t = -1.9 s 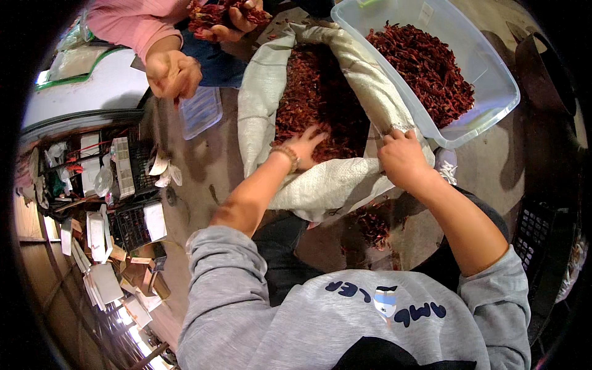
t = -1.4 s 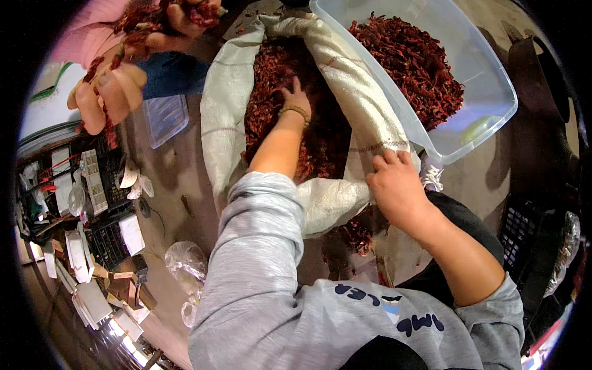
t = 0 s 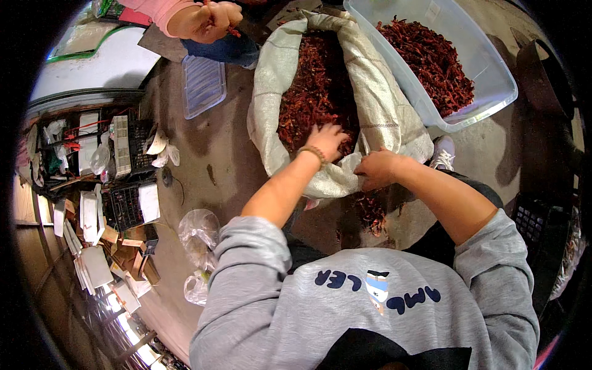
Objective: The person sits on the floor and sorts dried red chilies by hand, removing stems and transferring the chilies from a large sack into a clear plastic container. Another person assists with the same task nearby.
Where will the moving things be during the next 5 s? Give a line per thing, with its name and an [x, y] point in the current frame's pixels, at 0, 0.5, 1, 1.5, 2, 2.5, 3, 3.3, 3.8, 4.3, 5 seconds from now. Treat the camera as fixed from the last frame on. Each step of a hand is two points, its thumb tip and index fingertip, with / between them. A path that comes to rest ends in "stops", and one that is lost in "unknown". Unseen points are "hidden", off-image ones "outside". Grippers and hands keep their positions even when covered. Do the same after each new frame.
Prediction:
white woven sack of chilies: [330, 106] [330, 105] [330, 108] [329, 107] [325, 108] [321, 98] stops
handful of dried red chilies: hidden hidden [284, 112] [285, 116] [282, 116] [310, 121] [305, 118] [303, 119] [295, 112] [305, 117] [302, 121]
left hand: [336, 152]/[342, 139] [295, 134]/[301, 115] [287, 114]/[278, 102] [290, 117]/[285, 118] [274, 111]/[281, 103] [294, 109]/[308, 103] [290, 107]/[303, 99] [286, 106]/[302, 99] [275, 104]/[291, 95] [289, 103]/[302, 91] [288, 105]/[306, 88]
right hand: [365, 191]/[357, 175] [367, 184]/[364, 174] [359, 183]/[356, 166] [363, 187]/[356, 169] [362, 188]/[360, 175] [325, 131]/[333, 126] [327, 121]/[325, 129] [326, 119]/[317, 129] [339, 104]/[333, 110] [334, 108]/[329, 108] [359, 89]/[358, 92]

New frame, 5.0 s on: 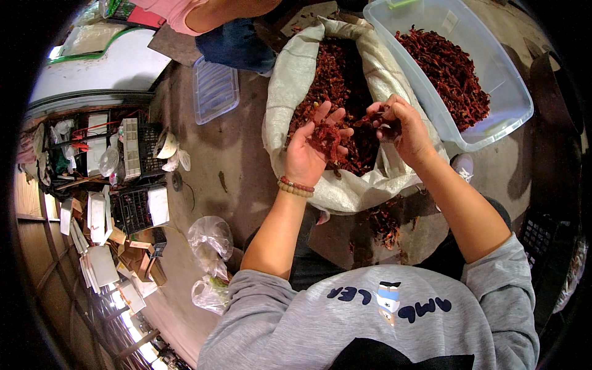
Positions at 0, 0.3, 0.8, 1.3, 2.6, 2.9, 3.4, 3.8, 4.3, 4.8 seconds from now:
handful of dried red chilies: [326, 139] [322, 144] [331, 148] [334, 134] [330, 144] [332, 148] [333, 138] [332, 137] [333, 135] [357, 137]
left hand: [311, 122]/[329, 103] [306, 125]/[327, 114] [318, 131]/[340, 130] [317, 117]/[333, 106] [317, 118]/[342, 104] [323, 117]/[347, 102] [306, 112]/[333, 97] [308, 114]/[328, 93] [299, 113]/[328, 94] [319, 113]/[353, 99]
right hand: [386, 108]/[384, 111] [378, 117]/[372, 114] [364, 109]/[361, 119] [372, 118]/[363, 119] [363, 109]/[358, 124] [373, 100]/[370, 115] [366, 108]/[364, 118] [348, 140]/[354, 131] [353, 128]/[352, 124] [349, 149]/[351, 126]

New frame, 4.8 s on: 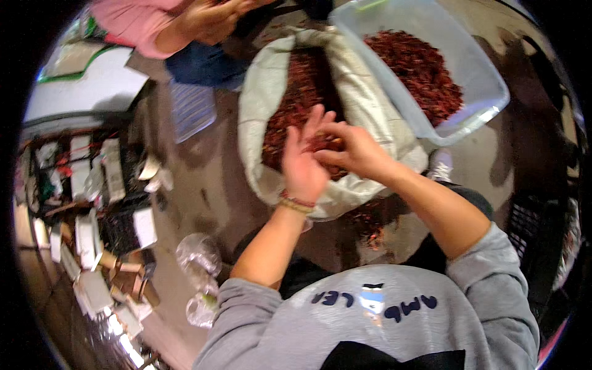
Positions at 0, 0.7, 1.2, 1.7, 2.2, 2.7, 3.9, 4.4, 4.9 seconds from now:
left hand: [286, 126]/[319, 108] [305, 135]/[306, 127] [299, 173]/[302, 168] [313, 175]/[301, 164] [310, 157]/[293, 148] [301, 149]/[315, 147] [317, 139]/[303, 117] [307, 179]/[275, 116] [303, 191]/[274, 125]
right hand: [319, 158]/[319, 135] [376, 126]/[371, 104] [361, 211]/[355, 198] [363, 212]/[356, 196] [360, 207]/[358, 193] [328, 148]/[322, 141] [419, 98]/[426, 60] [407, 148]/[393, 84] [403, 147]/[390, 85]

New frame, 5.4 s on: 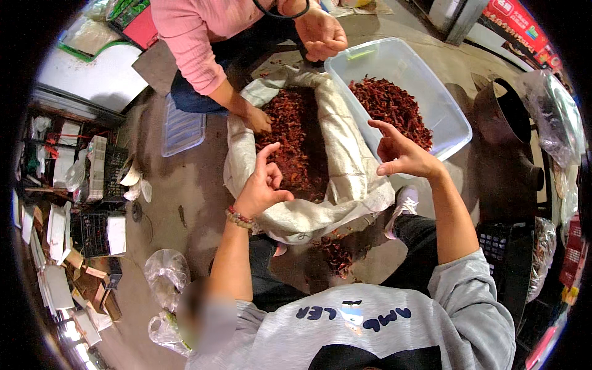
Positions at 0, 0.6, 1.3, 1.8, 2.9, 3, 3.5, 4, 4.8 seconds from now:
left hand: [297, 199]/[278, 144] [301, 197]/[281, 144] [301, 196]/[282, 146] [302, 193]/[282, 144] [302, 188]/[284, 142] [302, 188]/[284, 142] [297, 185]/[281, 140] [292, 184]/[276, 139] [292, 181]/[275, 137]
right hand: [378, 174]/[371, 124] [377, 175]/[368, 125] [376, 175]/[367, 126] [376, 174]/[368, 125] [373, 171]/[363, 123] [372, 170]/[362, 123] [368, 167]/[358, 121] [366, 166]/[354, 120] [363, 164]/[352, 119]

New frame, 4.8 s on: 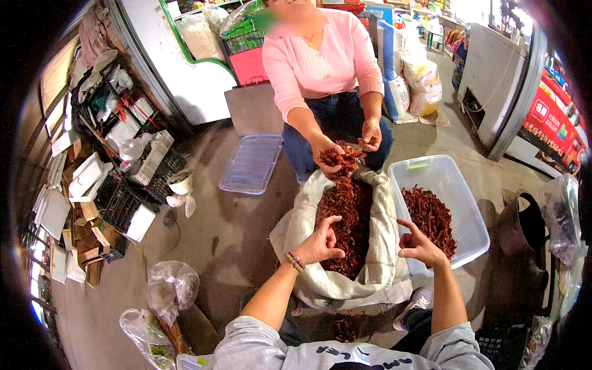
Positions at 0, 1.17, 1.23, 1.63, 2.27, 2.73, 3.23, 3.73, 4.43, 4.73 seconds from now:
right hand: [398, 254]/[398, 219] [380, 253]/[384, 226] [378, 258]/[382, 230] [387, 256]/[389, 228] [385, 259]/[388, 230] [409, 256]/[406, 217] [409, 257]/[405, 218] stops

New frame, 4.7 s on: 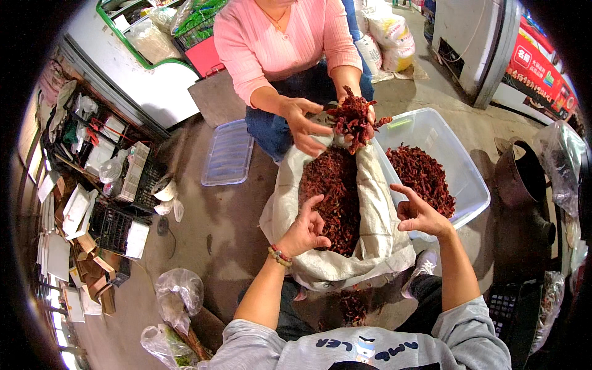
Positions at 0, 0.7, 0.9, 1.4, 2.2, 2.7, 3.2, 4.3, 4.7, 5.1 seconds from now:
left hand: [331, 245]/[321, 196] [334, 248]/[324, 198] [334, 246]/[324, 198] [335, 247]/[326, 199] [335, 242]/[330, 225] [348, 249]/[347, 220] [347, 252]/[355, 234] [343, 260]/[354, 246] [337, 261]/[353, 254] [335, 257]/[348, 247]
right hand: [399, 231]/[392, 188] [398, 232]/[392, 188] [397, 230]/[391, 190] [396, 232]/[389, 193] [382, 243]/[375, 218] [381, 249]/[376, 225] [381, 252]/[377, 228] [377, 253]/[373, 229] stops

